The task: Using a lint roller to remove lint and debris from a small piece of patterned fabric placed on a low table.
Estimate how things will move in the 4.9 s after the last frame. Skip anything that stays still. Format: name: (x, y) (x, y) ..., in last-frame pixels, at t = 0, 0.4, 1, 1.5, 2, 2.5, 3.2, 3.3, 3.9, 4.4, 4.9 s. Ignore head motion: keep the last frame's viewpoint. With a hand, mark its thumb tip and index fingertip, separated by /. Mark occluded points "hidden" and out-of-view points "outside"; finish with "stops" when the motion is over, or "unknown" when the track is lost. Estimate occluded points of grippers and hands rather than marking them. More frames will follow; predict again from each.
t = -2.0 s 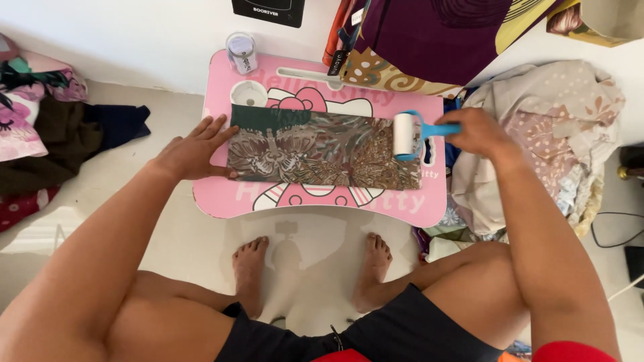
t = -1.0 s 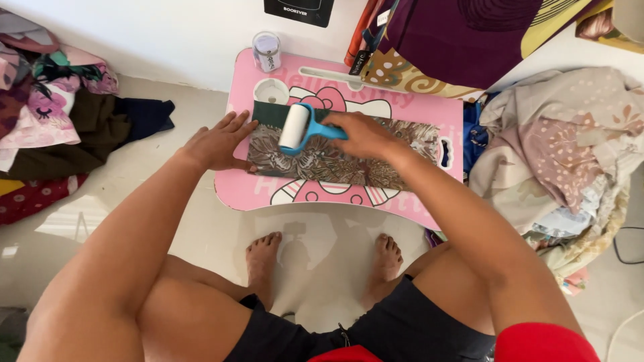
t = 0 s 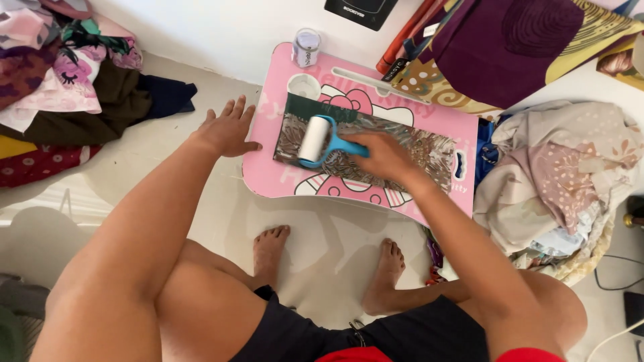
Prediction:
blue lint roller: (330, 143) (340, 150) (390, 173) (297, 126) (302, 165) (338, 156) (446, 188) (443, 182) (427, 202) (429, 150) (406, 169)
left hand: (258, 146)/(251, 108) (287, 142)/(286, 107) (263, 129)/(258, 101) (259, 125)/(253, 96) (259, 124)/(256, 95) (277, 148)/(290, 122) (291, 145)/(287, 115) (290, 150)/(288, 116) (278, 151)/(283, 116) stops
right hand: (353, 159)/(342, 141) (366, 166)/(356, 147) (407, 201)/(406, 174) (301, 151)/(302, 132) (302, 198)/(308, 172) (372, 158)/(350, 151) (456, 210)/(454, 191) (444, 206)/(451, 190) (432, 220)/(438, 209) (424, 176)/(433, 158) (403, 192)/(410, 176)

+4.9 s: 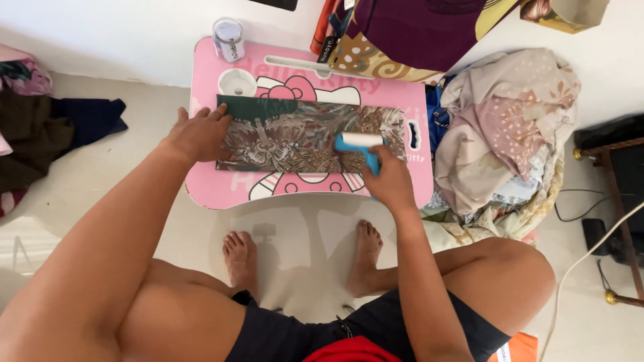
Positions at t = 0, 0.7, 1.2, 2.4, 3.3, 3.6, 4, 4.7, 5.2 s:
blue lint roller: (362, 148) (336, 158) (318, 172) (270, 140) (241, 156) (292, 151) (398, 151) (531, 103) (613, 32)
left hand: (227, 154)/(229, 117) (227, 156)/(229, 119) (225, 157)/(227, 121) (220, 123)/(206, 104) (218, 121)/(220, 105) (227, 158)/(233, 134) (220, 162)/(225, 131) (216, 158)/(220, 136) (227, 152)/(232, 140)
right hand: (364, 170)/(368, 154) (338, 182)/(342, 161) (321, 194)/(322, 176) (271, 168)/(278, 143) (268, 173)/(249, 155) (324, 149)/(302, 146) (428, 152)/(408, 147) (564, 138)/(559, 108) (592, 71)/(615, 45)

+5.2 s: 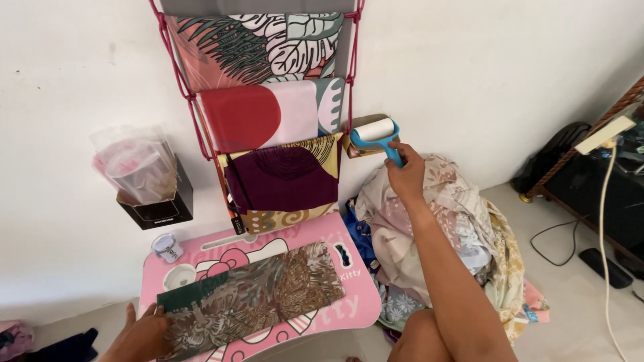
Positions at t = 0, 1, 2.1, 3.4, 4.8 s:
blue lint roller: (380, 140) (381, 160) stops
green and brown patterned fabric: (252, 300) (247, 303) (245, 334) (245, 297) (243, 294)
left hand: (167, 346)/(173, 332) outside/(197, 341) outside/(152, 348) (171, 311)/(147, 300) (188, 342)/(171, 322)
right hand: (389, 163)/(389, 145) (321, 340)/(302, 293) (339, 283)/(327, 279) (310, 340)/(305, 333) (280, 287)/(277, 266)

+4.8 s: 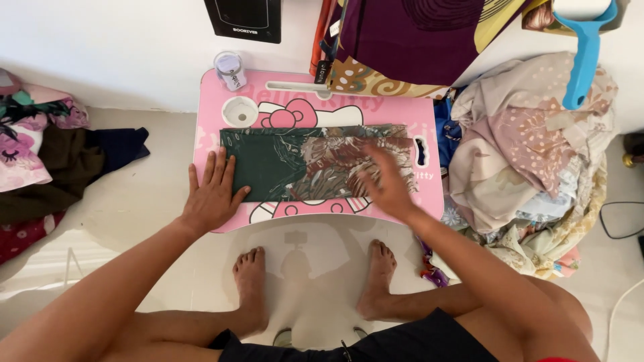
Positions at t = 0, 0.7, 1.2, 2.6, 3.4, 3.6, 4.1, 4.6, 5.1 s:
green and brown patterned fabric: (317, 164) (316, 160) (329, 161) (366, 155) (366, 164) (363, 164) (359, 170) (353, 168) (359, 172)
left hand: (247, 186)/(231, 158) (233, 190)/(206, 175) (233, 187)/(227, 184) (386, 221)/(369, 192) (373, 214)/(351, 196) (369, 212)/(350, 196) (370, 223)/(345, 202) (368, 219)/(349, 200) (400, 251)/(387, 225)
right hand: (360, 173)/(365, 149) (311, 142)/(313, 121) (328, 139)/(326, 122) (401, 155)/(402, 138) (400, 171)/(409, 146) (397, 171)/(406, 147) (396, 170)/(402, 150) (391, 164)/(396, 146) (386, 182)/(393, 193)

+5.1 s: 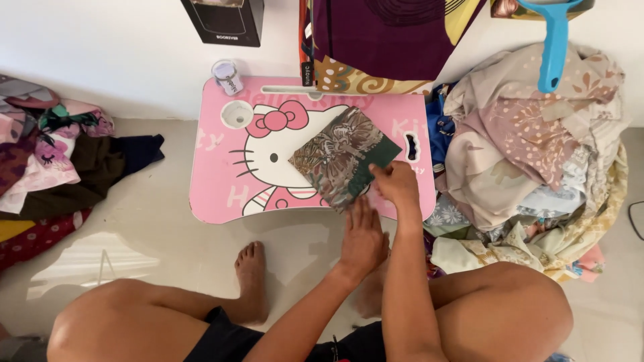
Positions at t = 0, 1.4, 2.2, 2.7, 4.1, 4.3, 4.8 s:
green and brown patterned fabric: (344, 158) (330, 136) (333, 137) (328, 141) (335, 149) stops
left hand: (387, 236)/(374, 210) (315, 176)/(294, 158) (356, 189)/(335, 158) (365, 192)/(332, 163) (291, 124)/(282, 118) (290, 121)/(286, 122) (295, 126)/(293, 116)
right hand: (373, 169)/(382, 179) (371, 157)/(379, 143) (350, 180)/(341, 154) (346, 151)/(342, 122) (330, 199)/(325, 183) (322, 202)/(318, 184) (326, 197)/(320, 183)

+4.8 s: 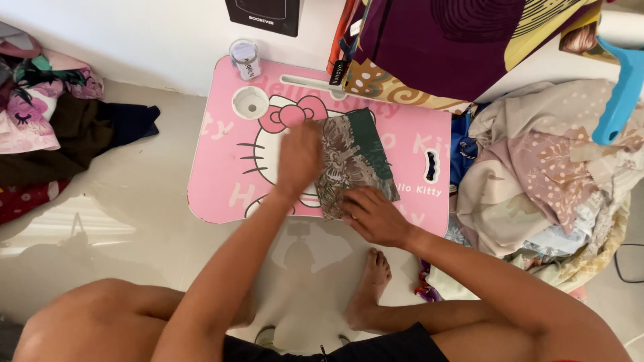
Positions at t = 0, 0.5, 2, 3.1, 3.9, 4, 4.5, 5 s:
blue lint roller: (628, 60) (628, 60) outside (318, 158) (351, 178) (346, 157) (369, 168) (359, 129)
left hand: (320, 137)/(320, 125) (365, 209)/(358, 173) (347, 279)/(358, 235) (347, 256)/(362, 225) (328, 265)/(353, 228) (325, 269)/(350, 229) (323, 256)/(350, 226) (311, 259)/(343, 233)
right hand: (343, 219)/(339, 203) (356, 183)/(352, 154) (625, 94)/outside (330, 174)/(322, 158) (363, 195)/(361, 181) (356, 175)/(357, 159) (382, 184)/(382, 170) (372, 152)/(373, 130)

